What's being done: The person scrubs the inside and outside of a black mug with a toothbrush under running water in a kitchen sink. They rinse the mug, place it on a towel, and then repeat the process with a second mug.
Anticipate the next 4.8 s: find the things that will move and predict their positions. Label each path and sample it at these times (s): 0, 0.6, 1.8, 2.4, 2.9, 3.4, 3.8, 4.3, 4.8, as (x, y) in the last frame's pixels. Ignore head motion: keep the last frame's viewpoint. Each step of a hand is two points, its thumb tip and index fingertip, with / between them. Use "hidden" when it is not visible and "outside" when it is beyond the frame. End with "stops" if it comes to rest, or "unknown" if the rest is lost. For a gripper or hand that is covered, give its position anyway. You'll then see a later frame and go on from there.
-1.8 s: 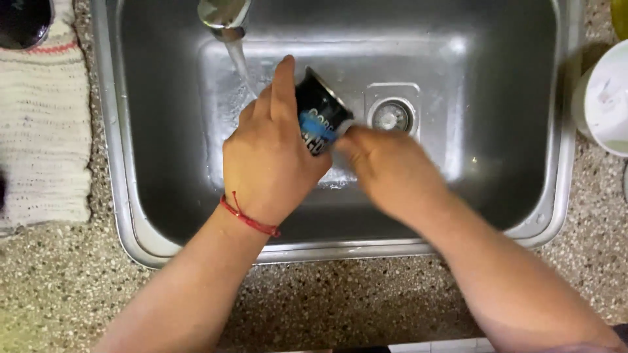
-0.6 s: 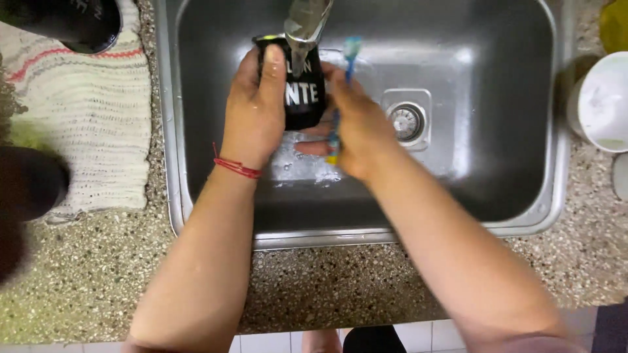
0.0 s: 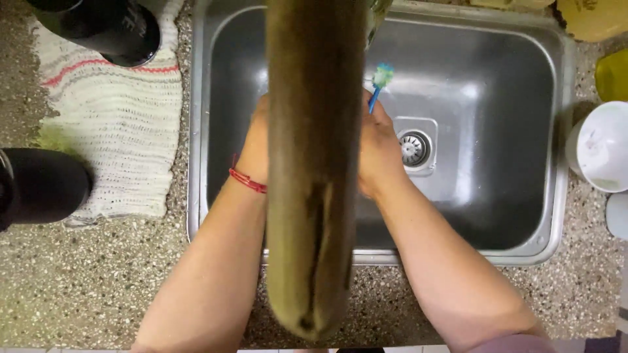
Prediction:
black mug with white lettering: (318, 106) (322, 106) (104, 119) (102, 109) (101, 102) stops
blue toothbrush: (374, 98) (354, 128) (365, 116) (379, 109) (384, 108) stops
black mug with white lettering: (103, 27) (103, 27) (103, 27) (103, 27) (124, 27) (149, 26) (207, 39) (102, 14) (126, 29)
left hand: (309, 89)/(305, 79) (338, 148)/(308, 51) (190, 132)/(38, 105) (219, 112)/(124, 20) unknown
right hand: (365, 104)/(351, 94) (342, 99)/(330, 106) (374, 92)/(343, 93) (387, 88)/(362, 89) (394, 87)/(368, 89) stops

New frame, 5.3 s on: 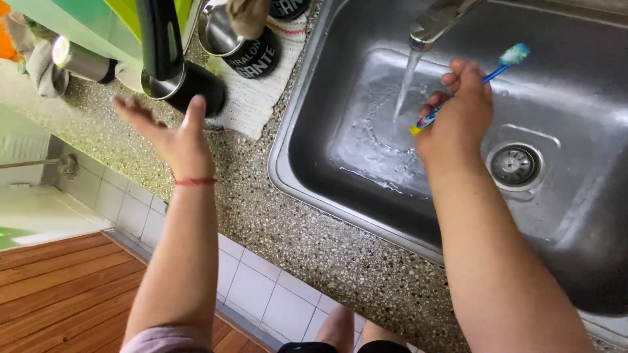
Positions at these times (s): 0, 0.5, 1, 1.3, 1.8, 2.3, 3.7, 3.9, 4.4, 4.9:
blue toothbrush: (468, 90) (521, 102) (572, 149) (584, 150) (561, 146) (540, 159) (503, 155) (481, 155) (489, 149) outside
black mug with faint lettering: (185, 88) (358, 172) (534, 100) (517, 103) (511, 112) (519, 123) (468, 112) (437, 76) (420, 74) (489, 135)
left hand: (205, 94)/(120, 97) (368, 200)/(356, 147) (500, 78)/(527, 67) (501, 59)/(530, 82) (497, 73)/(520, 91) (512, 83)/(527, 75) (453, 58)/(465, 81) (433, 43)/(440, 56) (411, 44)/(418, 58) (495, 149)/(490, 101)
right hand: (470, 71)/(457, 67) (522, 71)/(518, 76) (584, 120)/(571, 93) (553, 125)/(560, 109) (563, 120)/(572, 87) (564, 124)/(503, 134) (491, 136)/(483, 140) (466, 149)/(469, 114) (479, 149)/(461, 146) outside

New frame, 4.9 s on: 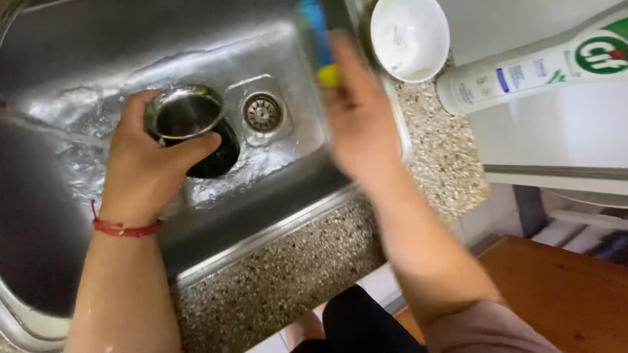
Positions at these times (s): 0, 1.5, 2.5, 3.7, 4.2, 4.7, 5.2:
blue toothbrush: (320, 41) (278, 111) (235, 147) (228, 146) (225, 155) (220, 148) (231, 120)
black mug with faint lettering: (196, 129) (184, 128) (180, 142) (181, 143) (180, 149) (171, 149) (183, 149)
left hand: (213, 136)/(173, 97) (127, 84)/(183, 80) (100, 77)/(208, 91) (109, 87)/(195, 94) (130, 86)/(183, 97) (104, 87)/(182, 107) (135, 96)/(187, 117)
right hand: (333, 92)/(331, 38) (297, 113)/(280, 107) (235, 130)/(238, 139) (236, 143)/(240, 142) (234, 150)/(242, 154) (226, 153)/(235, 154) (232, 138)/(251, 149)

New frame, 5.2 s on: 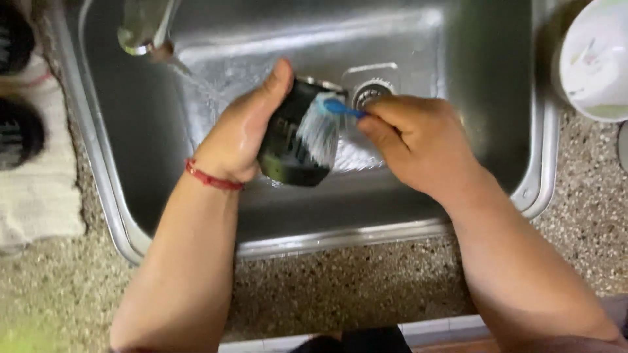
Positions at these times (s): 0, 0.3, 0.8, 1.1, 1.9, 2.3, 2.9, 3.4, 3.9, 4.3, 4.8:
blue toothbrush: (357, 114) (335, 136) (334, 147) (345, 133) (332, 149) (328, 147) (345, 134) (335, 161) (419, 91) (438, 101) (359, 112)
black mug with faint lettering: (302, 131) (301, 128) (305, 139) (305, 129) (309, 139) (309, 137) (307, 133) (296, 132) (330, 98) (345, 91) (307, 62)
left hand: (281, 67)/(314, 98) (282, 62)/(312, 96) (301, 74)/(313, 109) (301, 73)/(311, 111) (319, 91)/(292, 124) (324, 96)/(287, 126) (297, 73)/(309, 113) (249, 50)/(312, 79) (322, 123)/(322, 43) (327, 106)/(336, 115) (312, 104)/(303, 109)
right hand: (351, 133)/(366, 151) (346, 140)/(356, 149) (343, 149)/(361, 158) (345, 151)/(356, 157) (340, 150)/(353, 157) (332, 158)/(345, 168) (346, 150)/(360, 160) (349, 150)/(348, 163) (380, 115)/(372, 73) (400, 117)/(399, 58) (370, 120)/(365, 133)

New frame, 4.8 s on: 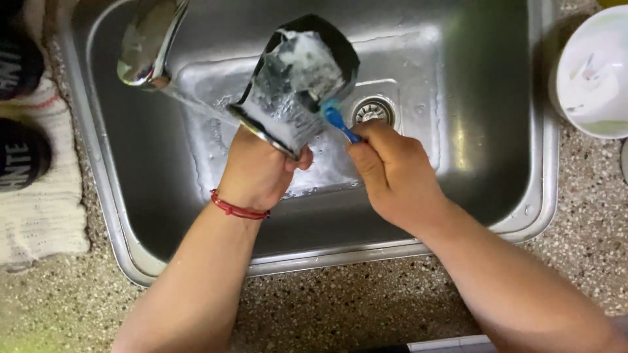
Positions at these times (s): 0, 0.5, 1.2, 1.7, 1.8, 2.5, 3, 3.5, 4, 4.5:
blue toothbrush: (348, 132) (335, 161) (354, 132) (362, 110) (322, 164) (333, 160) (367, 108) (374, 106) (360, 114) (334, 155)
black mug with faint lettering: (296, 86) (296, 100) (293, 100) (298, 95) (302, 96) (302, 104) (307, 106) (306, 107) (303, 97) (303, 110)
left hand: (303, 125)/(294, 131) (298, 124)/(298, 143) (307, 117)/(305, 130) (299, 118)/(295, 125) (298, 116)/(293, 122) (290, 109)/(289, 119) (292, 113)/(300, 96) (294, 121)/(301, 99) (320, 119)/(308, 93) (337, 143)/(330, 100)
right hand: (359, 140)/(356, 152) (344, 157)/(341, 163) (365, 142)/(355, 150) (359, 150)/(348, 156) (344, 160)/(336, 164) (351, 156)/(342, 165) (360, 146)/(360, 157) (376, 130)/(364, 146) (371, 134)/(359, 149) (356, 154)/(340, 156)

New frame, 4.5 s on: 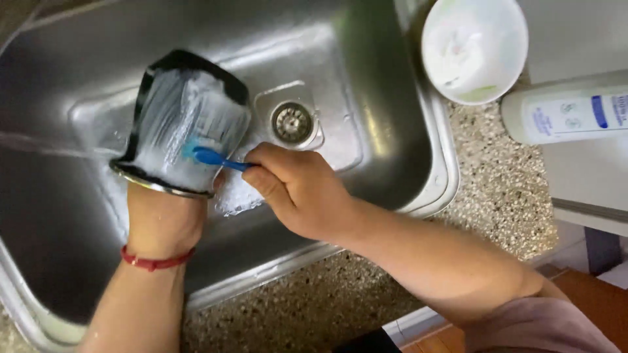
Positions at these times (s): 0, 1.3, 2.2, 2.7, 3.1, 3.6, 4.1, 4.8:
blue toothbrush: (233, 165) (235, 167) (237, 169) (236, 170) (243, 149) (249, 152) (241, 169) (290, 97)
black mug with faint lettering: (186, 126) (208, 117) (198, 120) (204, 126) (193, 122) (194, 125) (190, 128) (245, 152)
left hand: (235, 151)/(214, 110) (224, 143)/(225, 144) (215, 148)/(219, 162) (219, 155)/(221, 176) (207, 152)/(211, 179) (201, 149)/(207, 194) (199, 151)/(210, 192) (232, 161)/(196, 129)
right hand: (253, 160)/(243, 164) (257, 163)/(257, 171) (253, 160)/(257, 167) (245, 161)/(255, 173) (257, 151)/(258, 155) (257, 154)/(262, 152) (246, 163)/(251, 159) (313, 97)/(277, 157)

